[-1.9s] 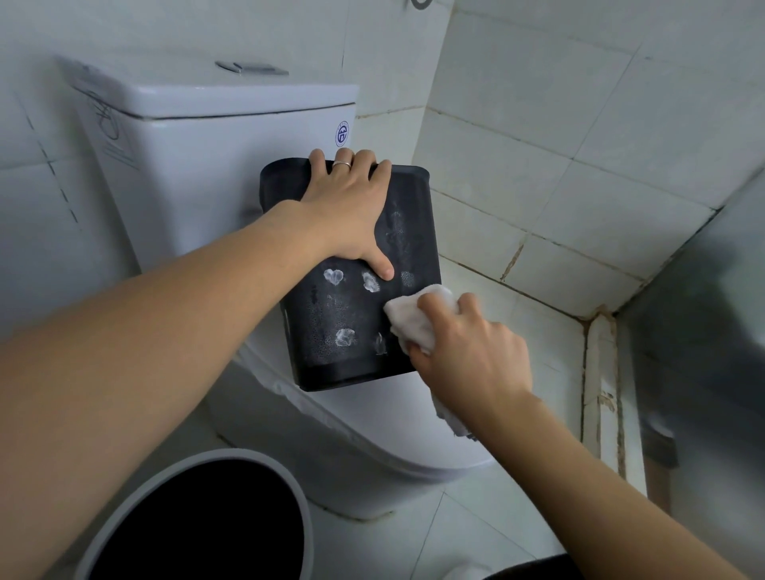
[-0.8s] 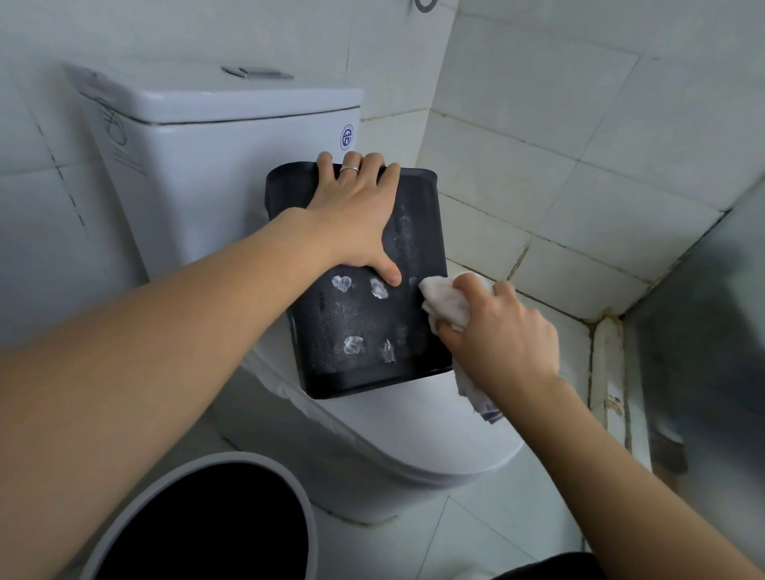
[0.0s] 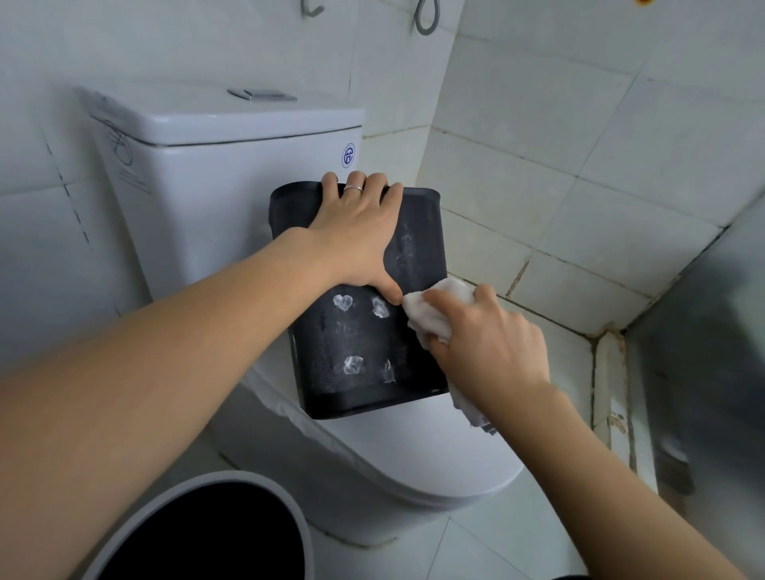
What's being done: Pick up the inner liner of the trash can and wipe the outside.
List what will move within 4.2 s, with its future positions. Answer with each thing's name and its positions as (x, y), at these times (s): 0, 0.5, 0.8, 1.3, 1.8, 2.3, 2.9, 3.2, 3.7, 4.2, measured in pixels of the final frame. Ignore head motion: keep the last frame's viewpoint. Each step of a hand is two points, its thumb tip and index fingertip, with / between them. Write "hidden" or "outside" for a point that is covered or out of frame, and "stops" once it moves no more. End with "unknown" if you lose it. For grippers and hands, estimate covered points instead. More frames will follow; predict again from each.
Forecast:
white cleaning cloth: (438, 316) (441, 320) (438, 288) (435, 286) (433, 283) (440, 329) (439, 326) (424, 322) (424, 342) (424, 338)
left hand: (400, 308)/(384, 201) (399, 308)/(394, 195) (399, 312)/(394, 195) (400, 311)/(392, 195) (400, 310)/(389, 198) (362, 273)/(385, 182) (354, 264)/(382, 190) (355, 265)/(365, 181) (365, 309)/(371, 189) (362, 307)/(345, 191)
right hand: (435, 321)/(434, 298) (477, 366)/(454, 337) (449, 301)/(447, 281) (443, 293)/(442, 273) (439, 286)/(442, 268) (447, 350)/(441, 324) (444, 339)/(438, 312) (429, 331)/(425, 306) (428, 355)/(425, 328) (429, 347)/(426, 320)

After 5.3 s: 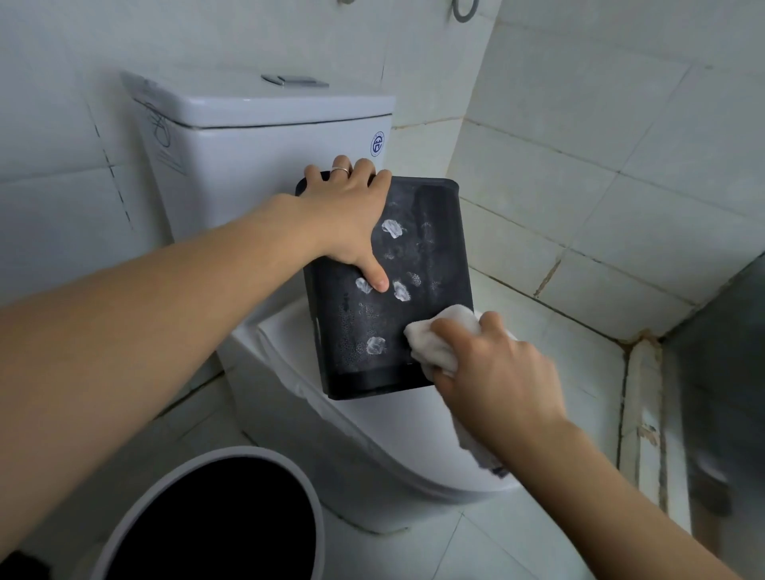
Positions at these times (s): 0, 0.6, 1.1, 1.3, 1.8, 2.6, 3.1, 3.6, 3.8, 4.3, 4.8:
white cleaning cloth: (440, 344) (439, 345) (421, 360) (449, 342) (457, 338) (427, 358) (455, 350) (457, 344) (442, 348) (431, 346) (455, 293)
left hand: (384, 295)/(375, 190) (385, 295)/(372, 188) (386, 298)/(377, 189) (386, 298)/(372, 192) (385, 297)/(375, 191) (387, 297)/(374, 192) (387, 299)/(373, 193) (389, 299)/(374, 194) (391, 300)/(377, 196) (391, 299)/(372, 196) (403, 294)/(383, 193)
right hand: (442, 361)/(448, 342) (411, 358)/(437, 330) (413, 378)/(420, 365) (444, 349)/(455, 337) (463, 366)/(472, 364) (424, 375)/(431, 367) (446, 345)/(463, 302) (449, 341)/(472, 309) (438, 348)/(456, 314) (434, 376)/(459, 352) (452, 291)/(479, 264)

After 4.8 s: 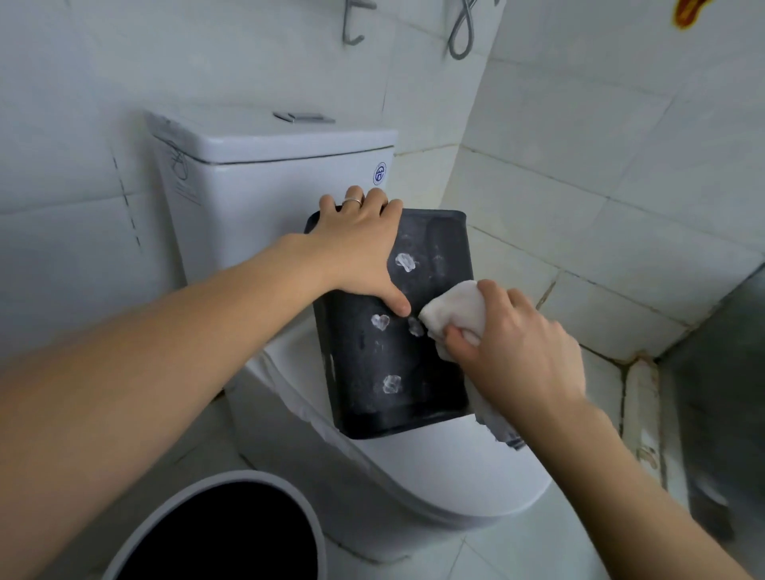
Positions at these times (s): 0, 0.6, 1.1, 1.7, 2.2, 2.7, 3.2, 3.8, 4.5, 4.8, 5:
black rectangular trash can liner: (394, 321) (405, 323) (402, 322) (401, 322) (400, 323) (400, 324) (404, 327) (403, 326) (403, 328) (408, 327) (411, 331)
white cleaning cloth: (457, 319) (445, 317) (440, 336) (439, 311) (429, 331) (426, 323) (430, 324) (445, 313) (462, 298) (478, 301) (466, 274)
left hand: (407, 319)/(387, 223) (403, 315)/(401, 222) (401, 313)/(403, 220) (402, 314)/(400, 219) (401, 315)/(397, 221) (403, 317)/(398, 221) (406, 318)/(402, 223) (403, 318)/(399, 222) (404, 320)/(401, 223) (411, 303)/(420, 213) (409, 305)/(429, 210)
right hand: (454, 317)/(479, 291) (449, 315)/(466, 297) (445, 333)/(463, 318) (450, 321)/(470, 311) (448, 355)/(466, 341) (451, 354)/(466, 339) (465, 362)/(471, 341) (458, 328)/(480, 315) (464, 297)/(488, 282) (475, 302)/(493, 273) (462, 279)/(482, 245)

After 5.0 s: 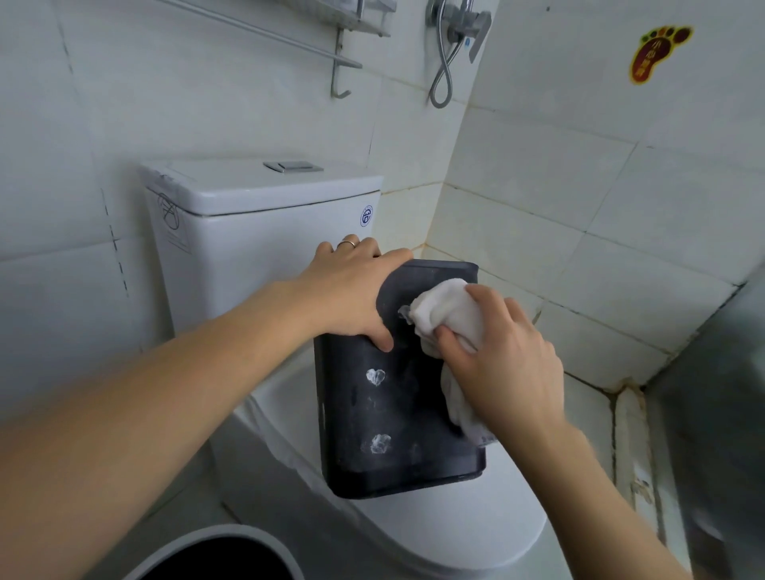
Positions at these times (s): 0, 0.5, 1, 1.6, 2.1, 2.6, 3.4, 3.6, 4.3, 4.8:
white cleaning cloth: (449, 321) (427, 346) (426, 306) (430, 316) (432, 301) (416, 311) (457, 310) (411, 305) (427, 317) (430, 298)
right hand: (445, 326)/(464, 292) (423, 354)/(442, 327) (427, 319)/(447, 294) (437, 331)/(455, 316) (439, 307)/(456, 291) (431, 315)/(441, 304) (469, 311)/(480, 293) (428, 316)/(435, 300) (439, 318)/(449, 304) (438, 300)/(451, 283)

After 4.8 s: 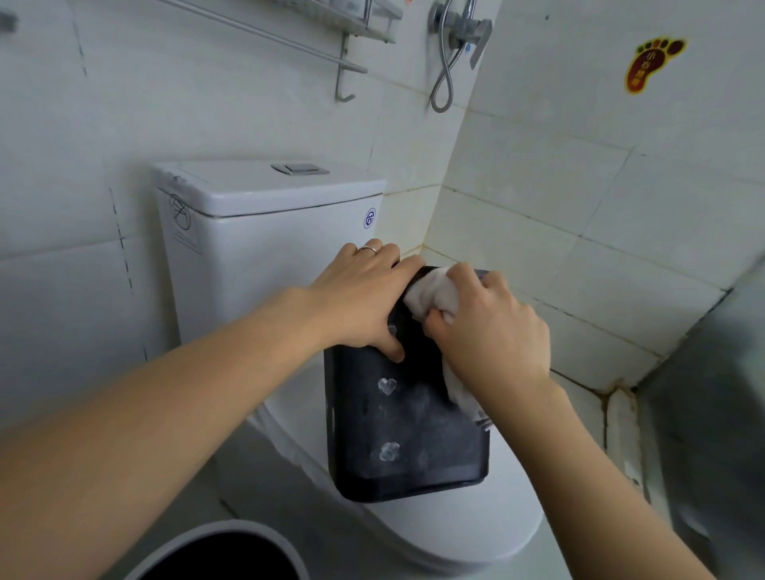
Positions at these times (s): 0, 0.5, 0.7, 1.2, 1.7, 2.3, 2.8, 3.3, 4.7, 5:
black rectangular trash can liner: (406, 381) (406, 381) (406, 380) (404, 379) (407, 383) (407, 382) (405, 381) (407, 363) stops
white cleaning cloth: (436, 300) (435, 293) (436, 332) (432, 315) (439, 295) (444, 329) (422, 305) (434, 311) (411, 319) (418, 281)
left hand: (405, 359)/(416, 267) (403, 359)/(414, 266) (403, 358)/(412, 266) (402, 358)/(408, 270) (404, 360)/(411, 272) (356, 342)/(410, 256) (360, 341)/(397, 276) (377, 331)/(401, 274) (371, 324)/(397, 264) (373, 325)/(399, 269)
right hand: (444, 302)/(457, 285) (439, 294)/(453, 266) (435, 335)/(450, 299) (432, 320)/(450, 292) (441, 299)/(462, 275) (448, 335)/(471, 314) (427, 311)/(445, 282) (433, 319)/(455, 286) (427, 344)/(440, 327) (422, 285)/(440, 261)

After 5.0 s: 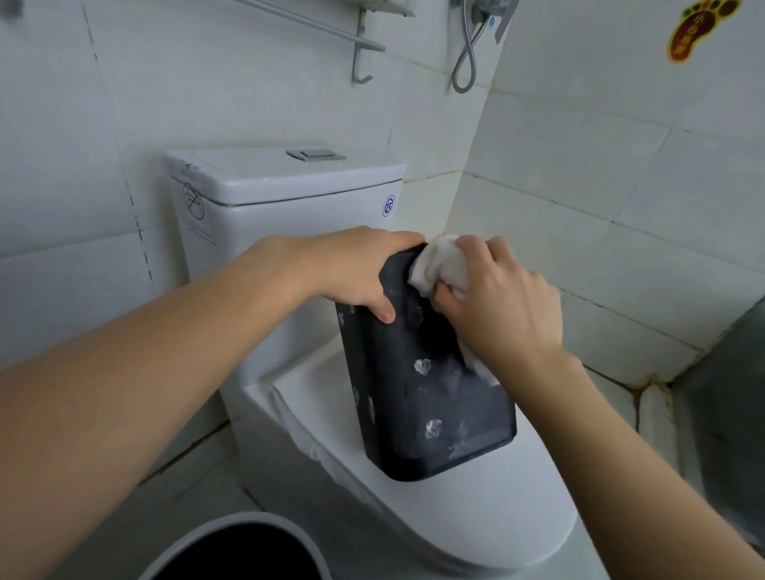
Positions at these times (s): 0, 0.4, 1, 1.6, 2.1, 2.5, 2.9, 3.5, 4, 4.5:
white cleaning cloth: (441, 270) (440, 316) (428, 303) (427, 312) (443, 313) (469, 306) (430, 312) (449, 305) (451, 293) (456, 277)
right hand: (446, 275)/(465, 249) (445, 337)/(464, 308) (452, 330)/(465, 315) (455, 344)/(466, 323) (466, 353)/(476, 330) (476, 311)/(483, 283) (450, 335)/(452, 308) (457, 315)/(461, 284) (463, 301)/(470, 281) (469, 279)/(477, 260)

